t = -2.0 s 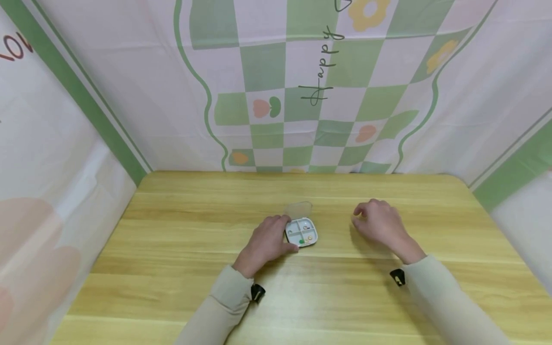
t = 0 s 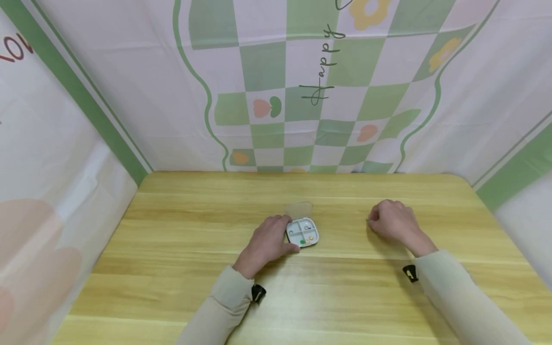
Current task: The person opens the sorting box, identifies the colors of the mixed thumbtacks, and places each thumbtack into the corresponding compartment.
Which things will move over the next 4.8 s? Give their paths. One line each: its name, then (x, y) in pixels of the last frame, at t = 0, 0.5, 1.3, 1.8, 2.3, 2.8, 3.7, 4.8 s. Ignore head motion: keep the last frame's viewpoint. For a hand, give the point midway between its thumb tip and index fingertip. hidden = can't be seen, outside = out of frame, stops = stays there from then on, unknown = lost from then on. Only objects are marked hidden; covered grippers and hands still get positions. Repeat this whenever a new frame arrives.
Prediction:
white thumbtack: (367, 220) (368, 221) (359, 217) (348, 216) (340, 217) (326, 218) (304, 226) (298, 226)
right hand: (380, 222) (382, 222) (372, 218) (361, 218) (353, 218) (340, 220) (317, 227) (310, 227)

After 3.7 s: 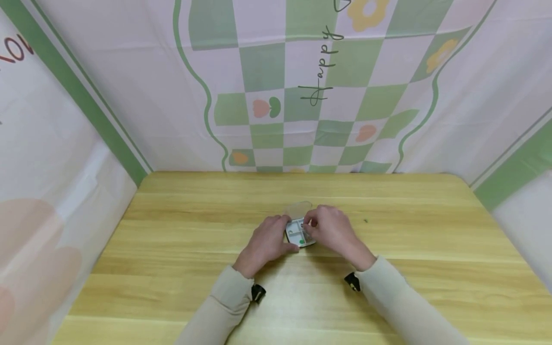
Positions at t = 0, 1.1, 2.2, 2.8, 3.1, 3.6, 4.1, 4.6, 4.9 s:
right hand: (316, 226) (310, 227) (321, 225) (332, 224) (340, 223) (354, 220) (368, 220) (375, 220) (376, 220)

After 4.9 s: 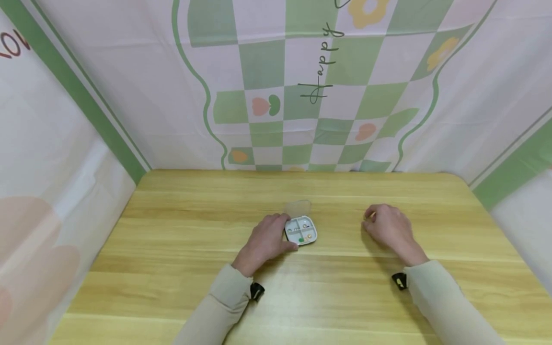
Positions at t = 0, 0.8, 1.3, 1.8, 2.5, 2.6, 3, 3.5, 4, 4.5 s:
green thumbtack: hidden (365, 221) (363, 219) (350, 216) (331, 218) (329, 218) (324, 220) (315, 225) (299, 234) (298, 236)
right hand: (376, 219) (377, 222) (375, 220) (363, 218) (344, 220) (342, 220) (337, 221) (327, 227) (313, 235) (312, 237)

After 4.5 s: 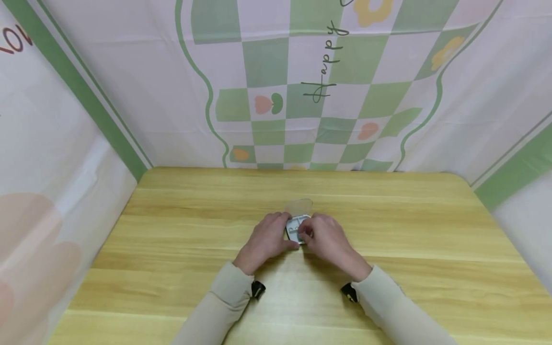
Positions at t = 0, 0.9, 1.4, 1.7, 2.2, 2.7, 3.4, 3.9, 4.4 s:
right hand: (313, 236) (324, 224) (325, 208) (320, 201) (316, 218) (320, 228) stops

